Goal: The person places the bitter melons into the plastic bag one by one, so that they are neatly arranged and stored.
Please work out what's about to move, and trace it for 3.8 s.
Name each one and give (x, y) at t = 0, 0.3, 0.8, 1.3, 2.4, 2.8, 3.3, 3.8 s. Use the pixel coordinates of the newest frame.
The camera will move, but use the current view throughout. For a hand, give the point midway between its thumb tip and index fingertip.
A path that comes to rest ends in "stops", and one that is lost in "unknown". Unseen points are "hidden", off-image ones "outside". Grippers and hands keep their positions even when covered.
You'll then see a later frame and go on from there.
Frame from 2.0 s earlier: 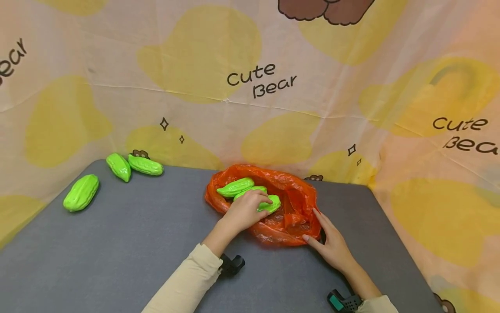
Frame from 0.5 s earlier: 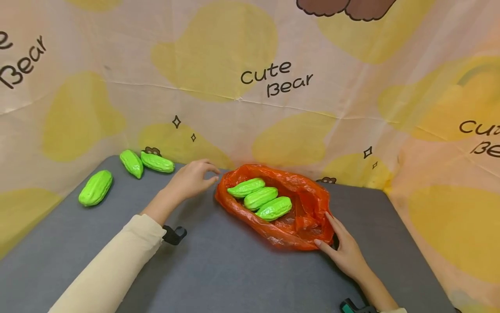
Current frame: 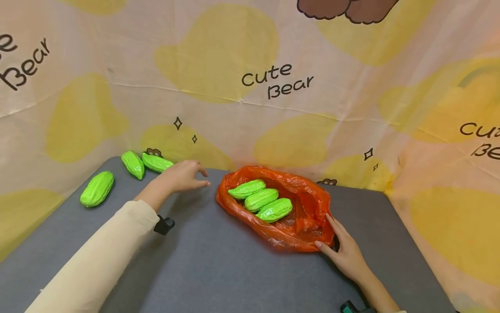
green bitter melon: (158, 163) (158, 163) (158, 163) (159, 164) (160, 164) (164, 167) (173, 175) (180, 182)
left hand: (205, 181) (199, 175) (182, 171) (170, 171) (166, 167) (172, 169) (181, 175) (188, 181)

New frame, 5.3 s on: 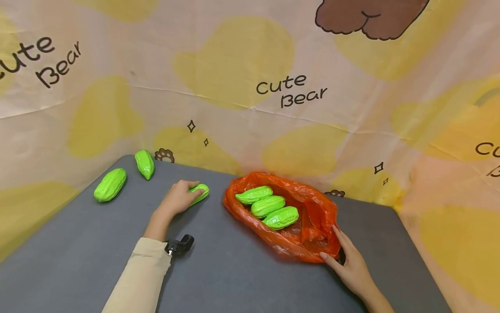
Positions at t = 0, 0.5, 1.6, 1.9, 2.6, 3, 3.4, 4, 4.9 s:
green bitter melon: (195, 195) (194, 194) (191, 190) (193, 190) (207, 183) (223, 181) (238, 177) (252, 176) (262, 186)
left hand: (198, 185) (199, 185) (195, 189) (196, 188) (211, 181) (226, 180) (241, 175) (255, 175) (265, 184)

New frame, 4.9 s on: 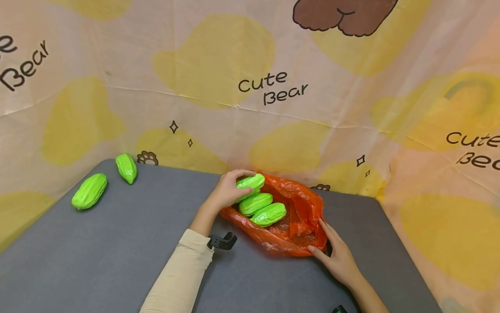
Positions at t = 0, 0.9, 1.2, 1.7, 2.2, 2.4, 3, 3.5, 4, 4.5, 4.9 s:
left hand: (252, 182) (254, 186) (253, 185) (250, 183) (241, 184) (234, 182) (215, 174) (191, 164) (172, 156) (157, 148) (146, 149)

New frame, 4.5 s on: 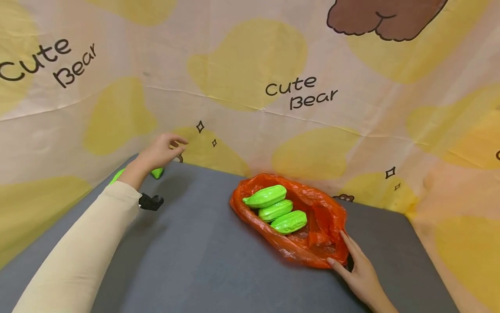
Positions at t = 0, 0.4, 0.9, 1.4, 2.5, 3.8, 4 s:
green bitter melon: (155, 166) (155, 166) (155, 166) (159, 164) (161, 166) (170, 178) (174, 181)
left hand: (184, 147) (173, 146) (166, 150) (161, 156) (161, 162) (170, 168) (172, 169)

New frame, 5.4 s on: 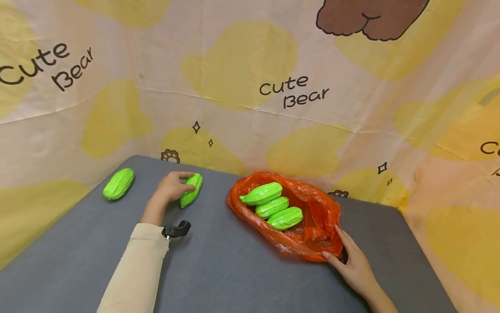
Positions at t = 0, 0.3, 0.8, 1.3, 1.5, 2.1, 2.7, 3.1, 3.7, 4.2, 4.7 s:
green bitter melon: (191, 190) (197, 192) (204, 196) (207, 196) (207, 197) (214, 189) (229, 182) (239, 178) (254, 184) (271, 191) (282, 196)
left hand: (191, 180) (198, 182) (204, 187) (207, 187) (208, 187) (213, 181) (228, 176) (237, 174) (253, 182) (272, 192) (283, 196)

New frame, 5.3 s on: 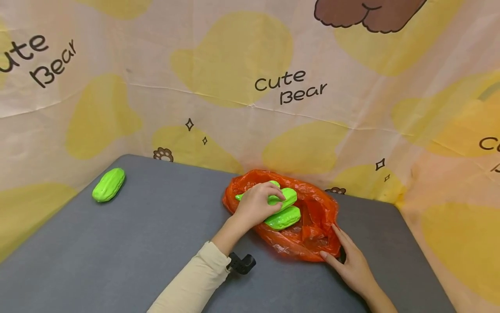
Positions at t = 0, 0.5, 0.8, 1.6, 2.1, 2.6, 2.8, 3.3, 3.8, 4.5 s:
left hand: (281, 203) (282, 205) (281, 204) (279, 203) (278, 201) (271, 194) (265, 191) (248, 187) (222, 185) (172, 178)

